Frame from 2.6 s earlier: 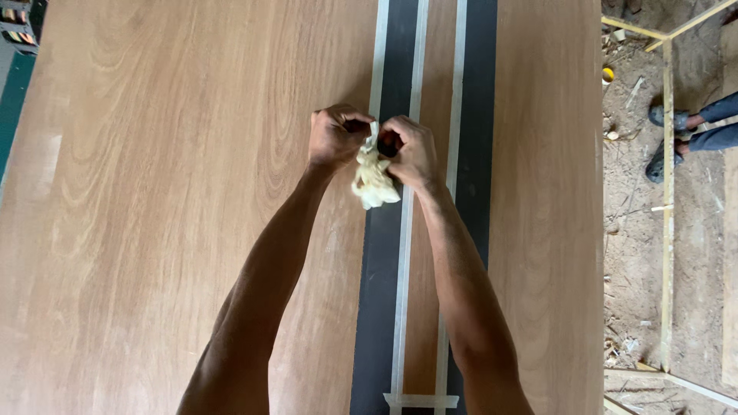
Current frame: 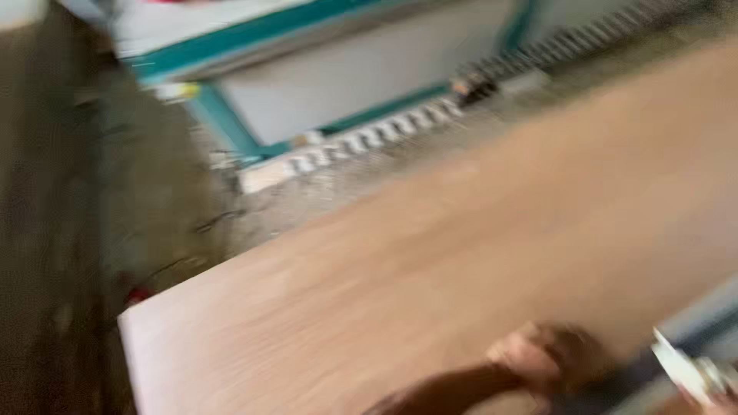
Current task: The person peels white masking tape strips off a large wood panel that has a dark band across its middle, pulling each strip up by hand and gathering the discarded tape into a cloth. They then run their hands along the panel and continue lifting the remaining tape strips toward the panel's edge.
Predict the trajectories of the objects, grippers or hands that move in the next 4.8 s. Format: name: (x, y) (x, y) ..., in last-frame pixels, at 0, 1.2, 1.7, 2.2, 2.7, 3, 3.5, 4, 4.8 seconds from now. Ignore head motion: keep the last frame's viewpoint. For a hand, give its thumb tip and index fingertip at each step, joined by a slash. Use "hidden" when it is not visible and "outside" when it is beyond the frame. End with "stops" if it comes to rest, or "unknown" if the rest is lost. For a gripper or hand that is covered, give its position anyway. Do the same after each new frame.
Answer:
left hand: (493, 330)/(497, 291) (549, 414)/(572, 370) outside outside outside outside outside outside outside

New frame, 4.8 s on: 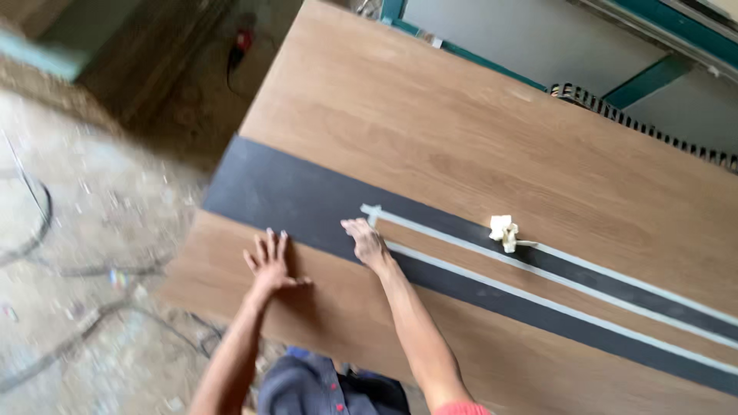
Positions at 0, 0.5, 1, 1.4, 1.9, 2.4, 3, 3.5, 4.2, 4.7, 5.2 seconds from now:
short masking tape strip: (372, 217) (372, 217) (372, 217) (372, 217) (372, 217) (372, 217) (372, 217) (372, 217) (372, 217) (372, 217) (359, 226)
left hand: (308, 279)/(282, 224) (309, 274)/(266, 225) (312, 259)/(246, 231) (317, 264)/(250, 235) (320, 267)/(251, 236) (323, 268)/(253, 239) stops
right hand: (353, 226)/(336, 214) (372, 206)/(371, 187) (373, 206)/(372, 192) (376, 213)/(376, 195) (381, 213)/(381, 208) (379, 206)/(380, 204) (377, 210)/(375, 208) (378, 213)/(377, 210) (378, 213)/(380, 212) (376, 217)/(377, 218) (377, 223)/(377, 221)

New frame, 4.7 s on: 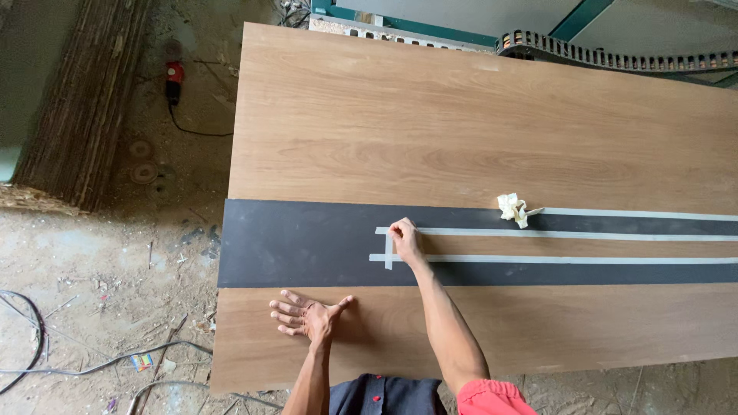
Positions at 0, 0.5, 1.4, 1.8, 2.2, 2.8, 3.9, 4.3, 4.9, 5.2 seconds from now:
short masking tape strip: (389, 249) (388, 250) (390, 279) (388, 276) (310, 291) (298, 292) (283, 294) (282, 294) (280, 303) (287, 315)
long masking tape strip: (553, 259) (553, 259) (553, 259) (553, 259) (553, 259) (553, 259) (553, 259) (370, 255) (383, 254) (392, 254)
left hand: (352, 297)/(280, 292) (352, 293)/(278, 289) (350, 285)/(288, 271) (397, 280)/(397, 270) (328, 298)/(301, 276) (327, 299)/(279, 269) (318, 296)/(259, 279) (318, 297)/(256, 279) (316, 296)/(269, 280) (315, 298)/(272, 296)
right hand: (387, 226)/(389, 227) (390, 232)/(390, 230) (393, 280)/(392, 276) (401, 279)/(399, 276) (379, 247)/(377, 236) (369, 245)/(364, 245) (355, 240)/(357, 240) (362, 242)/(359, 240) (380, 243)/(376, 244) (386, 241)/(385, 243)

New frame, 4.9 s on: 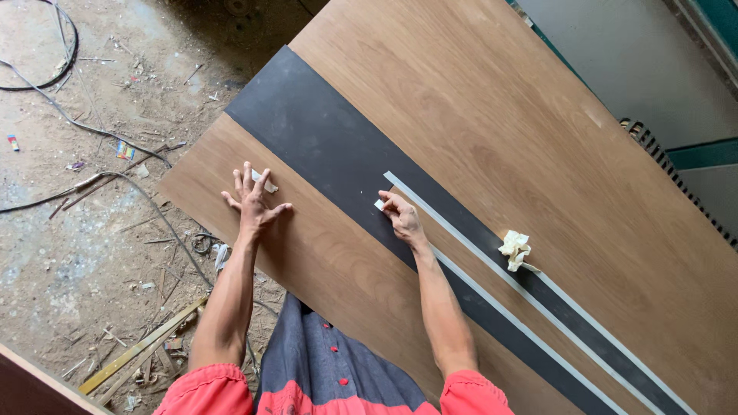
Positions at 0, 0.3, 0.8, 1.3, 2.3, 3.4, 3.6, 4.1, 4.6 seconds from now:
long masking tape strip: (381, 205) (387, 210) (400, 228) (416, 236) (396, 220) (405, 228) (402, 227) (405, 238) (405, 233)
left hand: (298, 206)/(271, 163) (297, 206)/(263, 176) (399, 233)/(386, 195) (401, 226)/(385, 191) (374, 202)/(364, 182) (379, 206)/(369, 188) stops
right hand: (384, 205)/(380, 204) (391, 208)/(388, 209) (410, 236)/(408, 235) (429, 242)/(426, 242) (397, 221)/(391, 216) (407, 226)/(397, 215) stops

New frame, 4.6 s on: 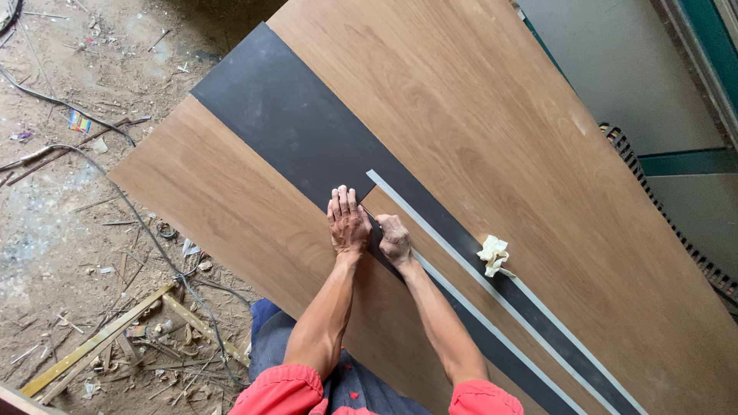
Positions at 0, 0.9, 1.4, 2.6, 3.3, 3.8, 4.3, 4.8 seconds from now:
long masking tape strip: (384, 233) (388, 247) (381, 247) (377, 245) (374, 245) (385, 244) (401, 251) (418, 261)
left hand: (360, 203)/(350, 184) (360, 201)/(350, 183) (360, 201)/(350, 182) (348, 201)/(339, 183) (345, 201)/(335, 183) (343, 201)/(333, 184) (350, 200)/(334, 181) (364, 224)/(365, 205)
right hand: (383, 225)/(376, 214) (386, 222)/(381, 217) (386, 222)/(386, 220) (383, 226)/(379, 223) (386, 233)/(380, 231) (394, 244)/(390, 242) (405, 248)/(404, 245) (421, 259)/(424, 252)

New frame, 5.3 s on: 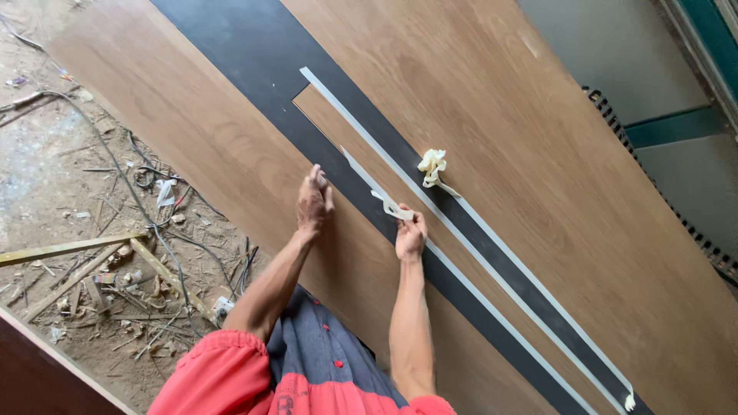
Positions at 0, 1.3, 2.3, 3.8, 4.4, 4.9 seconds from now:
long masking tape strip: (390, 205) (475, 278) stops
left hand: (332, 190)/(323, 168) (342, 174)/(369, 135) (339, 190)/(365, 146) (348, 192)/(374, 141) (350, 191)/(380, 144) (350, 190)/(381, 145)
right hand: (405, 210)/(406, 204) (372, 224)/(366, 236) (363, 229)/(360, 241) (346, 187)/(356, 185) (357, 188)/(361, 194) (364, 191)/(365, 204)

